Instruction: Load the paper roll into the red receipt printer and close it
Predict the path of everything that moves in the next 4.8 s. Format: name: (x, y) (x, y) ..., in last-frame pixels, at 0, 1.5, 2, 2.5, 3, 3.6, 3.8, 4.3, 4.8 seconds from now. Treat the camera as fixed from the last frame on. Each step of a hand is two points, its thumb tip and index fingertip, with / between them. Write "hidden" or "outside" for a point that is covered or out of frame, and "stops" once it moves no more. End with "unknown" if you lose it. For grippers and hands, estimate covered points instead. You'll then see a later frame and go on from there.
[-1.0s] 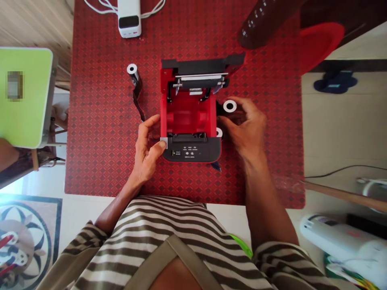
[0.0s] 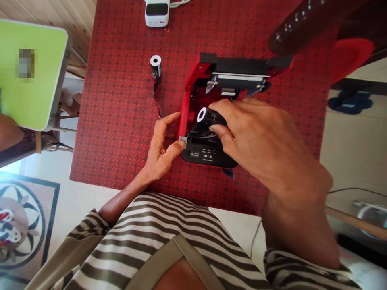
red and black receipt printer with hinged lid: (213, 105) (213, 105) (213, 105) (213, 105) (221, 117) (215, 124) stops
black-wrapped paper roll with wide core: (209, 118) (207, 122) (211, 127) (213, 123) (213, 131) hidden hidden hidden hidden
left hand: (184, 142)/(181, 115) (184, 143)/(181, 116) (188, 99)/(176, 72) (203, 56)/(193, 47) (205, 88)/(201, 71) (187, 132)/(184, 94) (190, 133)/(183, 96) (185, 136)/(183, 106) (185, 144)/(185, 110)
right hand: (216, 127)/(204, 126) (208, 130)/(196, 139) (200, 130)/(189, 116) (214, 139)/(203, 144) (212, 144)/(200, 142) (229, 147)/(240, 126) (229, 149)/(234, 125) (232, 161)/(249, 133) (225, 168)/(261, 146)

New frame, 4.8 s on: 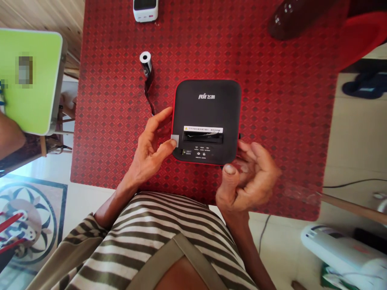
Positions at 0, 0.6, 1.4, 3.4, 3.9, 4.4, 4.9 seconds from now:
red and black receipt printer with hinged lid: (206, 122) (207, 121) (206, 110) stops
black-wrapped paper roll with wide core: hidden hidden (188, 119) hidden (245, 109) stops
right hand: (220, 166)/(255, 141) (213, 165)/(246, 143) (203, 117)/(193, 122) unknown

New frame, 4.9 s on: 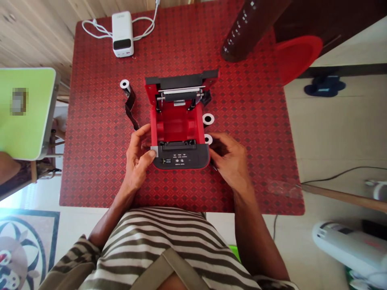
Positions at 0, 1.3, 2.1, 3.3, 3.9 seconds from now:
red and black receipt printer with hinged lid: (179, 124) (179, 124) (179, 124) (183, 129) (183, 132)
black-wrapped paper roll with narrow core: (208, 140) (175, 131) (169, 131) hidden hidden
left hand: (153, 152)/(150, 127) (158, 152)/(154, 129) (158, 151)/(153, 129) (166, 153)/(175, 131) (179, 185)/(173, 139)
right hand: (200, 146)/(200, 139) (181, 129)/(175, 131) (176, 144)/(168, 149) (183, 154)/(166, 153) (193, 157)/(181, 135)

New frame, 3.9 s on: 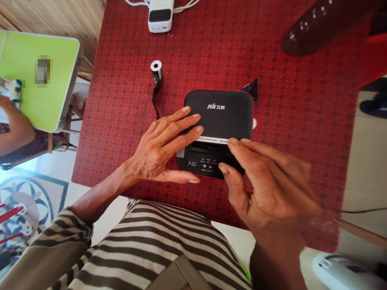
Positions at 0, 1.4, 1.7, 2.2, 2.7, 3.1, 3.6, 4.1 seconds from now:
red and black receipt printer with hinged lid: (216, 133) (215, 134) (215, 132) (215, 120) stops
black-wrapped paper roll with narrow core: hidden hidden hidden (205, 134) (203, 131) (206, 126) (204, 123) hidden
left hand: (200, 192)/(201, 139) (183, 146)/(178, 126) (183, 144)/(177, 125) (181, 147)/(178, 126) (182, 148)/(179, 127) (181, 148)/(178, 128) (180, 147)/(177, 126) (178, 147)/(178, 125)
right hand: (223, 164)/(221, 137) (226, 184)/(235, 158) (226, 183)/(236, 156) (254, 164)/(250, 142) (203, 127)/(193, 131) (204, 127)/(195, 125) (206, 123)/(194, 120) unknown

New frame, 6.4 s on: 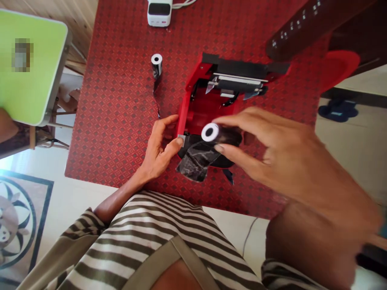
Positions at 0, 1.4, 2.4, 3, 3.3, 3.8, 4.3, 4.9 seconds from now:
red and black receipt printer with hinged lid: (212, 111) (212, 111) (214, 122) (212, 124) (212, 125) (212, 125) (210, 126) (211, 114)
black-wrapped paper roll with wide core: (220, 135) (205, 120) hidden hidden hidden hidden hidden (206, 121)
left hand: (181, 138)/(179, 119) (183, 140)/(181, 118) (194, 120)/(195, 95) (192, 128)/(187, 96) (193, 124)/(186, 102) (182, 139)/(181, 112) stops
right hand: (219, 143)/(208, 131) (218, 139)/(190, 132) (213, 147)/(204, 147) (211, 149)/(213, 132) (213, 152)/(226, 131) (233, 159)/(250, 139) (233, 157)/(251, 137) (240, 148)/(242, 136)

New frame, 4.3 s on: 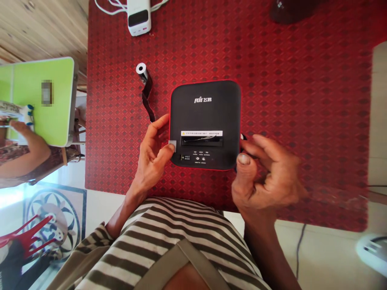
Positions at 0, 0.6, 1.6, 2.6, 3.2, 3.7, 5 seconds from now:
red and black receipt printer with hinged lid: (205, 125) (204, 111) stops
black-wrapped paper roll with wide core: hidden (197, 122) (195, 114) hidden (249, 98) stops
black-wrapped paper roll with narrow core: hidden (237, 138) (237, 138) (237, 138) (237, 138) (239, 139) (188, 125)
right hand: (233, 157)/(250, 132) (239, 147)/(237, 134) (197, 111)/(187, 111) unknown

